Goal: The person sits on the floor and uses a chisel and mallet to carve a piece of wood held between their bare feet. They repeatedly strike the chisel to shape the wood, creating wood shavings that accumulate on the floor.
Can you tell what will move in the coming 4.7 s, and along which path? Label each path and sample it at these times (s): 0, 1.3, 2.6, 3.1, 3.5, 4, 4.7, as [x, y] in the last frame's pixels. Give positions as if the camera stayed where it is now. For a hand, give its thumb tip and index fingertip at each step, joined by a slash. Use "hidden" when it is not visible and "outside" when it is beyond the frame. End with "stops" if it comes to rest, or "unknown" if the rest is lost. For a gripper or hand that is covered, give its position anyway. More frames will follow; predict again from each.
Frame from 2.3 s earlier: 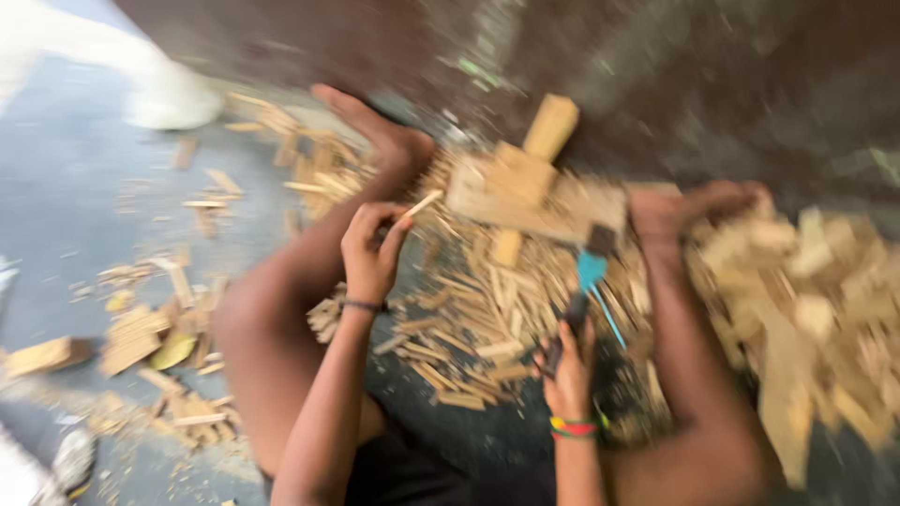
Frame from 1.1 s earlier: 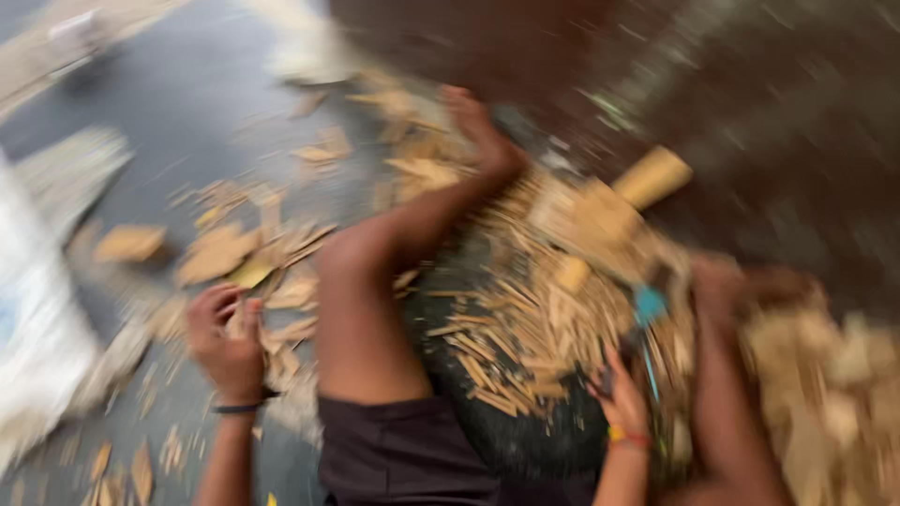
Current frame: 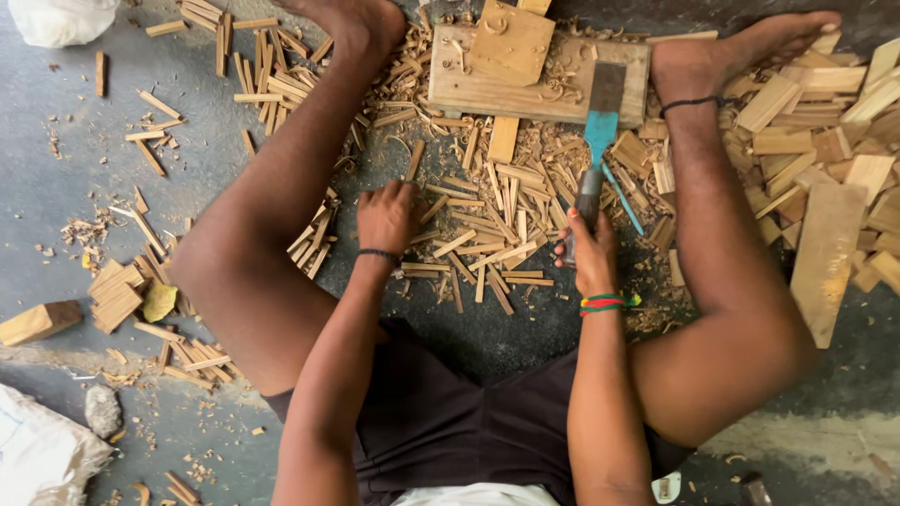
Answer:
chisel with teal blade: [595, 163] [601, 166] [594, 160] [598, 162] [598, 163] [598, 160] [575, 191]
thin brown wooden stick: [415, 160] [493, 151] [533, 59] [541, 56] [544, 55] [542, 48] [542, 48]
square wooden block: [509, 44] [509, 44] [500, 84] [511, 70] [514, 59] stops
left hand: [422, 203]/[414, 194] [489, 168]/[481, 160] [525, 91]/[518, 58] [534, 98]/[522, 38] [542, 85]/[537, 54] [551, 89]/[529, 23] [626, 181]/[602, 180]
right hand: [571, 214]/[575, 216] [584, 212]/[584, 217] [573, 211]/[574, 213] [575, 211]/[575, 214] [574, 212]/[575, 214] [572, 213]/[588, 203] [578, 248]/[596, 215]

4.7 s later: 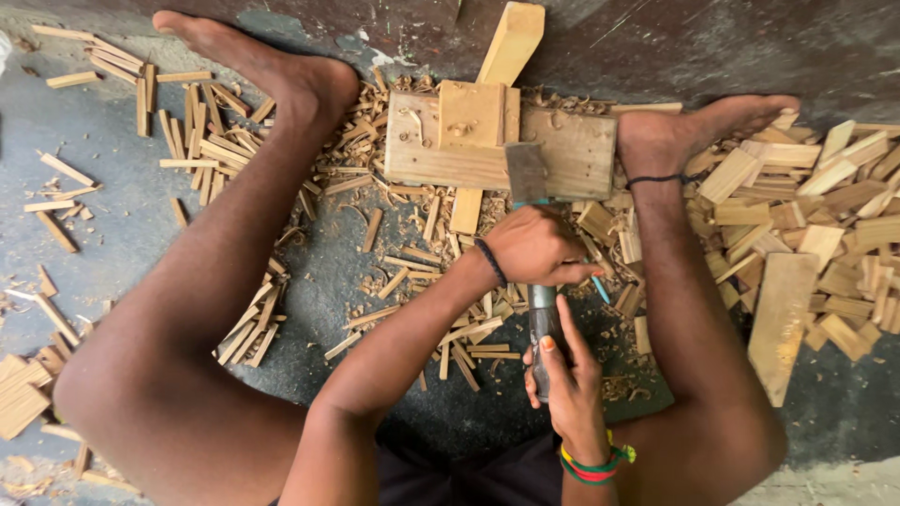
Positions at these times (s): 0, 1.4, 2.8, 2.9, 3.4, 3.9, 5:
chisel with teal blade: [539, 274] [527, 264] [522, 214] [531, 217] [524, 262] [513, 247] [534, 200]
left hand: [593, 272]/[568, 262] [581, 255]/[563, 243] [576, 198]/[552, 190] [584, 203]/[558, 196] [578, 247]/[550, 242] [570, 227]/[546, 222] [486, 172]/[490, 148]
right hand: [544, 341]/[562, 297] [530, 337]/[547, 294] [525, 270]/[541, 235] [533, 280]/[550, 244] [531, 328]/[546, 288] [513, 317]/[534, 274] [552, 261]/[541, 226]

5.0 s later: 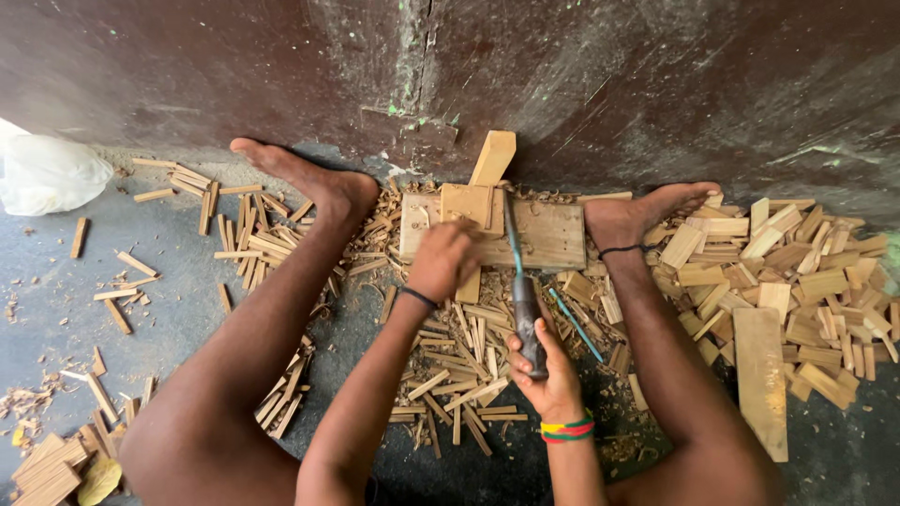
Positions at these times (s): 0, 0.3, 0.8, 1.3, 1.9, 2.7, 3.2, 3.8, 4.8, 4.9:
chisel with teal blade: [520, 274] [541, 287] [544, 301] [552, 337] [519, 329] [517, 325] [507, 320] [513, 319] [500, 265] [495, 274]
left hand: [480, 254]/[481, 235] [471, 233]/[471, 204] [477, 233]/[472, 216] [545, 278]/[536, 231] [566, 312]/[543, 308] [560, 304]/[534, 305] [551, 299]/[524, 300] [557, 297]/[545, 296] [539, 252]/[529, 252] [536, 249]/[526, 251]
right hand: [541, 322]/[530, 296] [528, 338]/[550, 310] [544, 357]/[536, 345] [546, 399]/[569, 370] [529, 395]/[541, 354] [528, 391]/[539, 350] [507, 388]/[526, 346] [522, 387]/[538, 343] [487, 329]/[512, 296] [483, 319]/[509, 286]

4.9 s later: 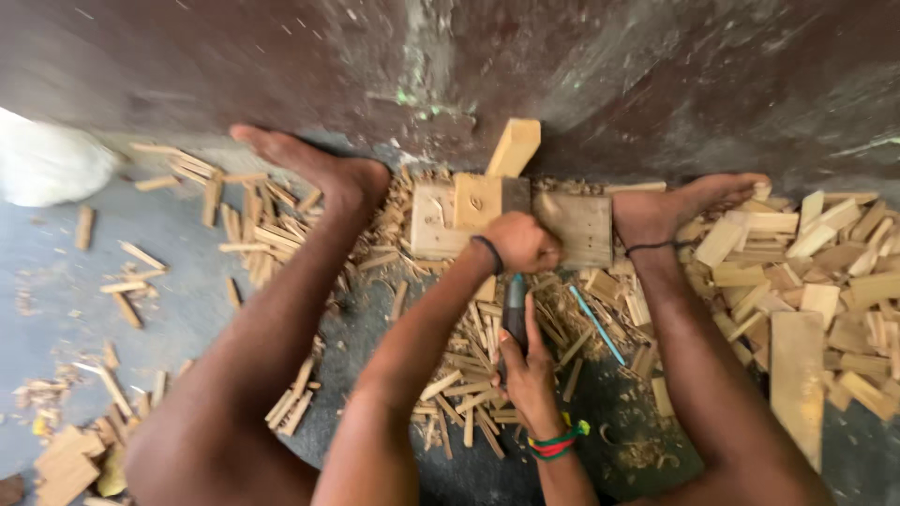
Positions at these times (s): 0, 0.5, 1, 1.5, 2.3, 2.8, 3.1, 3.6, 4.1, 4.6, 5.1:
chisel with teal blade: [516, 278] [537, 290] [525, 305] [518, 279] [603, 294] [596, 300] [580, 301] [567, 307] [557, 313] [562, 315] [567, 319]
left hand: [560, 252]/[549, 253] [589, 277]/[572, 269] [570, 280]/[555, 275] [563, 247]/[540, 252] [500, 235]/[497, 204] [497, 225]/[482, 205] [499, 228]/[494, 195] [498, 232]/[504, 209] [500, 243]/[500, 195] [508, 252]/[498, 193] [497, 234]/[490, 193]
right hand: [503, 329]/[531, 292] [539, 353]/[556, 315] [527, 370]/[544, 329] [515, 337]/[535, 300] [590, 355]/[612, 324] [583, 364]/[604, 332] [568, 367]/[589, 335] [556, 370]/[578, 338] [546, 375]/[570, 343] [552, 382]/[576, 346] [559, 389]/[585, 353]

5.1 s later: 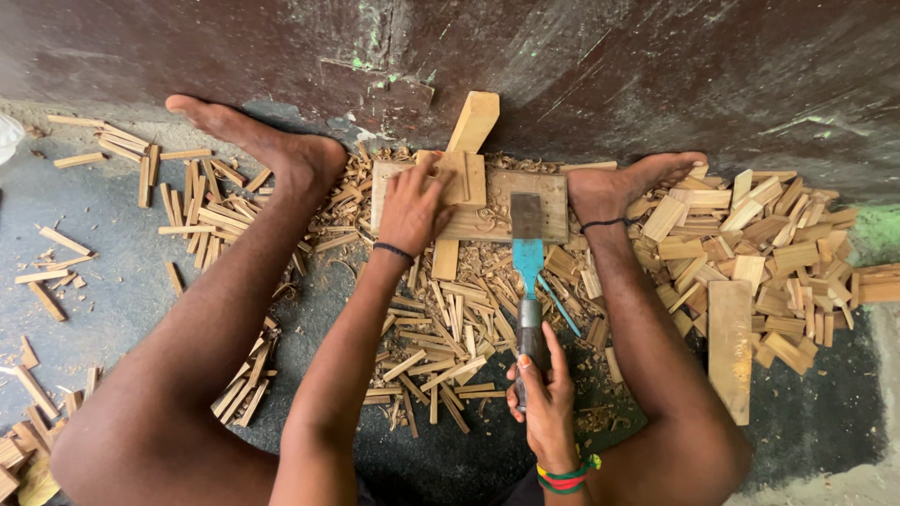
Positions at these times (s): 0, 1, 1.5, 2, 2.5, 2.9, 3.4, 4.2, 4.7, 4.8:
chisel with teal blade: [529, 292] [524, 294] [503, 305] [499, 294] [485, 285] [477, 266] [477, 256] [485, 278] [471, 254] [481, 244]
left hand: [459, 210]/[451, 168] [482, 220]/[459, 168] [548, 292]/[542, 253] [542, 270]/[512, 268] [533, 264]/[511, 262] [515, 241]/[492, 239] [532, 240]/[516, 234] [532, 257]/[510, 262] [515, 224]/[494, 227] [500, 228]/[483, 224]
right hand: [522, 360]/[546, 325] [517, 364]/[542, 326] [514, 376]/[527, 333] [510, 366]/[524, 323] [482, 359]/[506, 316] [468, 331]/[495, 290] [476, 310]/[495, 276] [492, 342]/[505, 299] [470, 311]/[488, 272] [483, 308]/[502, 272]

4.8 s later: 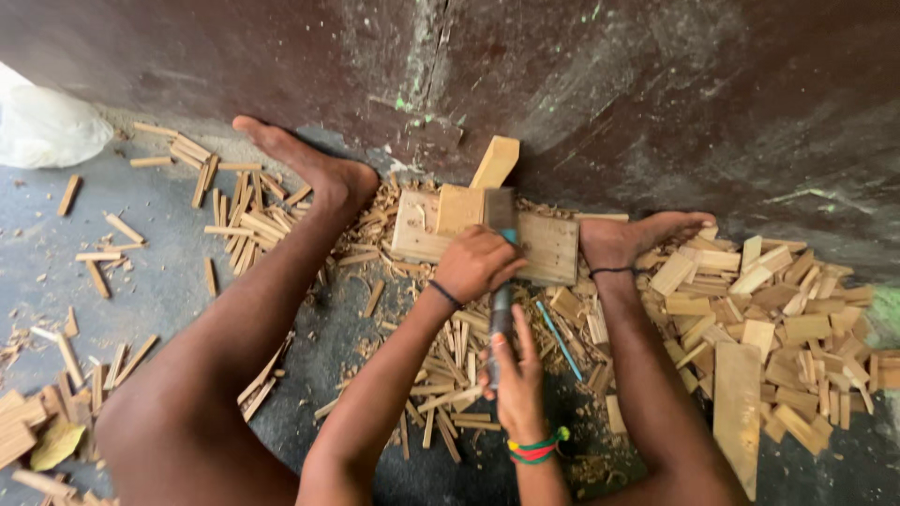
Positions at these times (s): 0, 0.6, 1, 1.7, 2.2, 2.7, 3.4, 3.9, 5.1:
chisel with teal blade: [502, 281] [609, 362] [663, 426] outside outside outside outside outside [755, 457]
thin brown wooden stick: [498, 215] [508, 221] [523, 287] outside hidden hidden hidden hidden hidden
left hand: [521, 268]/[506, 263] [487, 227]/[476, 224] [489, 297]/[485, 284] outside outside outside outside outside [435, 340]/[454, 334]
right hand: [498, 341]/[519, 310] [579, 427]/[609, 396] [624, 494]/[657, 455] outside outside outside outside outside [655, 469]/[688, 451]

